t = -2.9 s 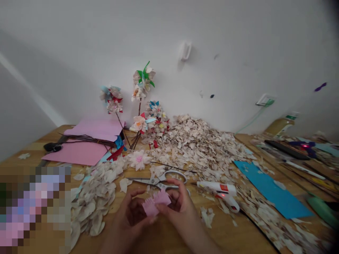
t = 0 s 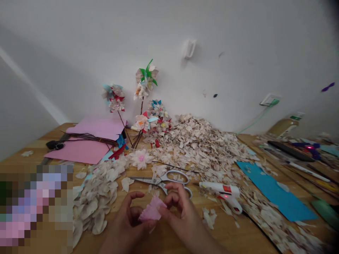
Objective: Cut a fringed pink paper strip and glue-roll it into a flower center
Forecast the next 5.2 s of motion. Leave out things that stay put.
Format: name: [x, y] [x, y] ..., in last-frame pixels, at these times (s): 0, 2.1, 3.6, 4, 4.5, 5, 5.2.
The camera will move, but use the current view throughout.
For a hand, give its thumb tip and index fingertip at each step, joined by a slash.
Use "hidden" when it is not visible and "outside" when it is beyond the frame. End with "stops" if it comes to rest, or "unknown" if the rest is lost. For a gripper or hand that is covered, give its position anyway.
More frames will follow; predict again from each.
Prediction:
white hot glue gun: [224, 190] [224, 190] [182, 217] [183, 200] [182, 201] [182, 211] [182, 202]
left hand: [157, 218]/[142, 197] [141, 241]/[161, 238] [131, 248]/[161, 226] [132, 250]/[161, 225] [131, 252]/[161, 227] [132, 250]/[162, 225] [130, 250]/[158, 229]
right hand: [160, 205]/[165, 190] [248, 209]/[251, 200] [182, 232]/[183, 233] [182, 210]/[188, 214] [182, 211]/[187, 212] [180, 223]/[184, 222] [180, 212]/[185, 211]

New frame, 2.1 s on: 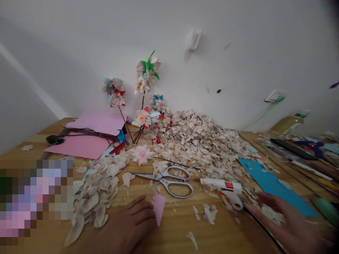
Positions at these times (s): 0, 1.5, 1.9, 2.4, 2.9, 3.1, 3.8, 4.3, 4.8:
white hot glue gun: [226, 187] [183, 212] [184, 196] [183, 196] [182, 207] [183, 197] [182, 206] [180, 211] [180, 211]
left hand: [142, 236]/[161, 233] [132, 242]/[162, 221] [133, 244]/[162, 220] [132, 246]/[162, 222] [133, 244]/[163, 220] [131, 244]/[159, 224] [126, 247]/[161, 216] stops
right hand: [249, 205]/[253, 197] [183, 227]/[184, 227] [183, 206]/[189, 210] [182, 206]/[187, 207] [181, 218]/[185, 217] [181, 207]/[186, 206] [180, 218]/[186, 218] [181, 226]/[184, 226] [183, 226]/[184, 226]

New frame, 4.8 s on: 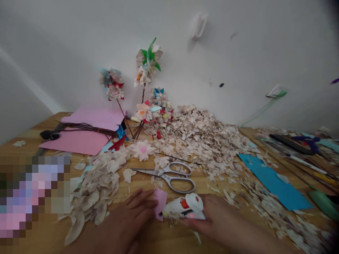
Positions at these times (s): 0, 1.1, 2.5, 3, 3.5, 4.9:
white hot glue gun: [184, 207] [187, 191] [182, 204] [183, 200] [184, 206] [194, 186]
left hand: [127, 243]/[163, 210] [129, 243]/[162, 211] [128, 243]/[161, 216] [131, 239]/[163, 213] [133, 237]/[162, 214] [141, 240]/[164, 218]
right hand: [186, 221]/[187, 221] [188, 204]/[195, 205] [184, 216]/[190, 211] [185, 216]/[191, 210] [184, 220]/[188, 213] [193, 200]/[188, 197]

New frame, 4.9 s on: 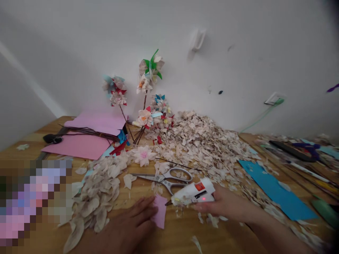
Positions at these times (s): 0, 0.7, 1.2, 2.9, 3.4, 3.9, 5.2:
white hot glue gun: [195, 193] [229, 189] stops
left hand: [141, 249]/[165, 226] [138, 240]/[166, 222] [140, 234]/[163, 219] unknown
right hand: [194, 208]/[188, 204] [220, 194]/[217, 191] [242, 191]/[252, 183] [170, 230]/[166, 231] [170, 229]/[165, 230] [169, 228]/[164, 229] [171, 225]/[171, 222]

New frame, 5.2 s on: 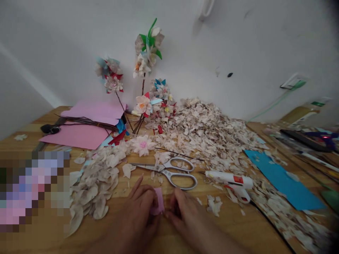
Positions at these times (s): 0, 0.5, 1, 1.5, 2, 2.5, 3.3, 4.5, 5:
fringed pink paper strip: [158, 201] [159, 200] [158, 199] [159, 198] [159, 198] [157, 198] [156, 197] [153, 195] [153, 195]
left hand: [151, 210]/[158, 212] [150, 217]/[160, 212] [154, 228]/[160, 215] [156, 225]/[163, 215] [139, 231]/[159, 210] [146, 218]/[157, 211] [150, 206]/[157, 211] [146, 204]/[151, 200] [144, 207]/[151, 199]
right hand: [171, 213]/[170, 210] [171, 212]/[172, 209] [170, 211]/[172, 208] [176, 211]/[174, 209] [177, 220]/[165, 215] [175, 215]/[169, 213] [170, 213]/[160, 211] [164, 209]/[164, 189] [163, 205]/[162, 188]

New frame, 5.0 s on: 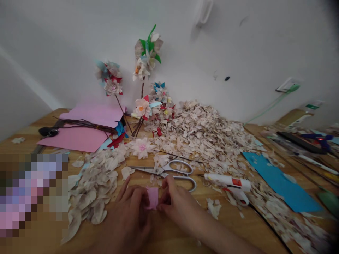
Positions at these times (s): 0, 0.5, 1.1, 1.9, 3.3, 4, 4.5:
left hand: [143, 211]/[150, 203] [144, 230]/[158, 211] [148, 231]/[161, 209] [136, 219]/[151, 205] [138, 222]/[157, 205] [136, 224]/[150, 199] [143, 201]/[152, 192]
right hand: [163, 209]/[161, 192] [162, 205]/[161, 189] [167, 209]/[161, 202] [163, 212]/[156, 213] [164, 202]/[158, 191] [164, 206]/[159, 212] [162, 202]/[156, 208]

